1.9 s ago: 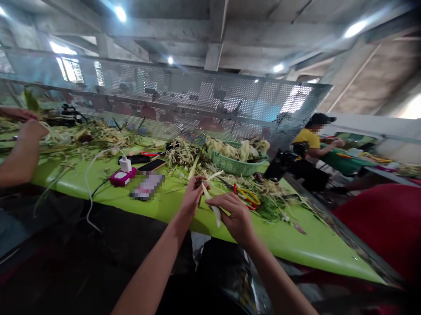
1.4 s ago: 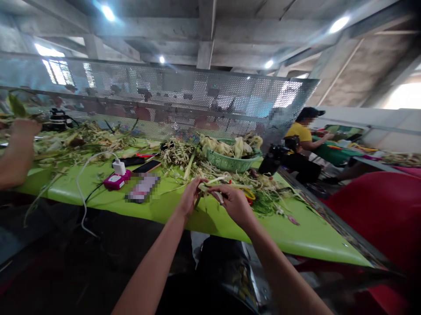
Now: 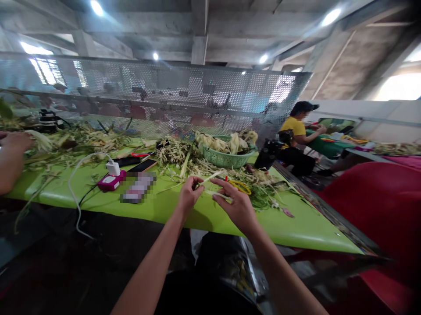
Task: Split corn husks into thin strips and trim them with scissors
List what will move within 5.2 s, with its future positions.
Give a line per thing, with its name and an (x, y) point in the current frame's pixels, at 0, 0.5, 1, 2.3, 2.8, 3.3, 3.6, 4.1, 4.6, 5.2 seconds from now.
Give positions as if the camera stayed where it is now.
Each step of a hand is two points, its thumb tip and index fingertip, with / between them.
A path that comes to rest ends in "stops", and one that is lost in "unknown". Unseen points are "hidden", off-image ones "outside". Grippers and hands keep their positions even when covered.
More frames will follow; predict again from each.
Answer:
pale corn husk strips: (204, 184) (206, 185) (204, 186) (203, 186) (203, 190) (202, 189) (204, 185) (208, 189) (210, 190) (206, 187)
left hand: (204, 187)/(202, 182) (208, 187)/(206, 187) (204, 183)/(202, 184) (204, 184)/(200, 181) (208, 190)/(202, 183) (209, 192)/(203, 185) (211, 191)/(208, 188) (206, 184)/(205, 188) (210, 190)/(208, 192) (210, 189)/(206, 188)
right hand: (215, 195)/(213, 180) (213, 181)/(214, 177) (212, 190)/(214, 178) (210, 188)/(211, 185) (209, 190)/(206, 187) (209, 192)/(203, 190) (211, 188)/(207, 186) (213, 187)/(211, 188) (222, 182)/(219, 182) (213, 187)/(211, 188)

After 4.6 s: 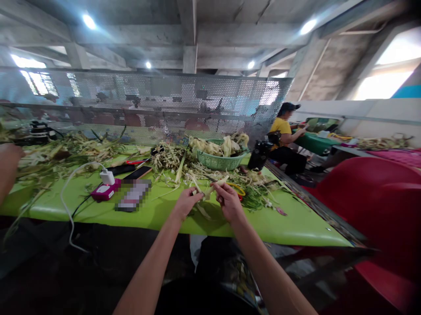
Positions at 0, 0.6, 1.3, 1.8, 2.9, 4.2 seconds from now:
left hand: (205, 194)/(203, 196) (204, 193)/(201, 192) (206, 197)/(202, 196) (206, 197)/(201, 197) (210, 205)/(207, 200) (204, 197)/(198, 191)
right hand: (215, 185)/(213, 186) (207, 191)/(205, 192) stops

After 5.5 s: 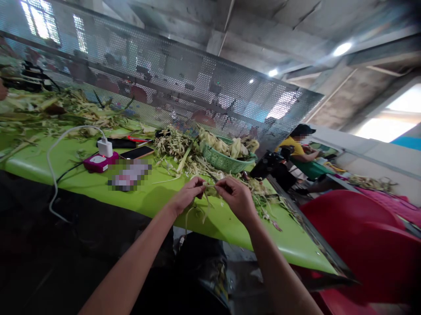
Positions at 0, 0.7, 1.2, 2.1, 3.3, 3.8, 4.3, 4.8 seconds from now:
pale corn husk strips: (208, 190) (206, 193) (209, 182) (215, 183) (215, 190) (221, 194) (219, 195) (210, 184)
left hand: (207, 186)/(206, 187) (212, 193)/(207, 191) (206, 181)/(201, 181) (214, 186)/(213, 188) (214, 188)/(213, 189) (221, 193)/(219, 193) (221, 198)/(220, 197) (211, 182)/(210, 181)
right hand: (217, 187)/(216, 189) (212, 190)/(208, 188) (210, 186)/(208, 188) (218, 183)/(214, 181) (226, 185)/(219, 188) (233, 184)/(232, 192) (213, 178)/(212, 179) (218, 180)/(218, 183)

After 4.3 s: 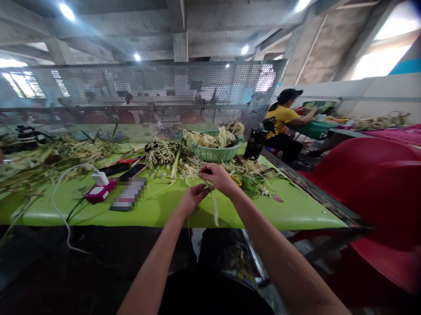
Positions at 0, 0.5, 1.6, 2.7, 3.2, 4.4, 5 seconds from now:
pale corn husk strips: (209, 187) (197, 180) (188, 182) (188, 177) (189, 179) (194, 178) (197, 178)
left hand: (210, 190)/(211, 189) (197, 179)/(199, 178) (189, 177)/(190, 178) (189, 175)/(189, 172) (191, 175)/(192, 172) (193, 176)/(196, 176) (198, 178)/(198, 178)
right hand: (199, 174)/(200, 175) (201, 175)/(204, 178) (198, 184)/(198, 186) (202, 178)/(202, 178) (198, 184)/(196, 184) (202, 182)/(201, 174) (204, 179)/(206, 174)

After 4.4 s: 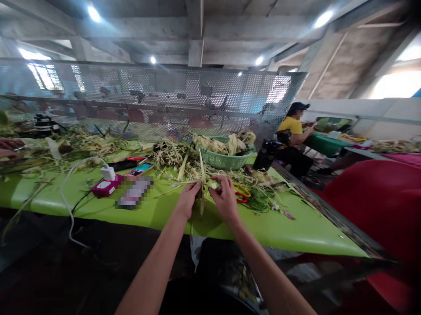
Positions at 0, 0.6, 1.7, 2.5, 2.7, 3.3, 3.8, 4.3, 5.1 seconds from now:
pale corn husk strips: (203, 184) (206, 184) (202, 183) (205, 186) (206, 186) (200, 186) (204, 188) (212, 189) (205, 186)
left hand: (203, 181)/(205, 182) (207, 185)/(207, 184) (202, 182)/(202, 182) (206, 186)/(205, 186) (207, 185)/(206, 189) (201, 182)/(201, 186) (203, 182)/(202, 190) (213, 189)/(214, 192) (206, 186)/(206, 184)
right hand: (211, 189)/(211, 180) (214, 185)/(216, 181) (211, 189)/(209, 184) (210, 190)/(207, 188) (212, 190)/(206, 187) (206, 195)/(202, 194) (210, 188)/(210, 189) (214, 185)/(215, 187) (208, 190)/(210, 187)

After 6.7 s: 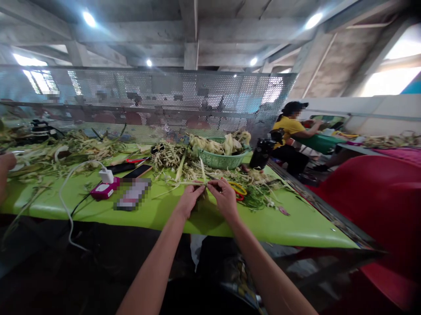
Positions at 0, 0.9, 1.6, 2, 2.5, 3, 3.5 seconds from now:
left hand: (207, 186)/(206, 186) (201, 184)/(202, 184) (201, 183)/(203, 188) (211, 191)/(214, 190) (210, 191)/(210, 191) (208, 188)/(209, 188) (204, 186)/(204, 186)
right hand: (209, 185)/(208, 186) (205, 191)/(203, 190) (208, 188)/(207, 186) (211, 185)/(212, 188) (203, 186)/(203, 186) (200, 178)/(200, 178) (205, 180)/(208, 186)

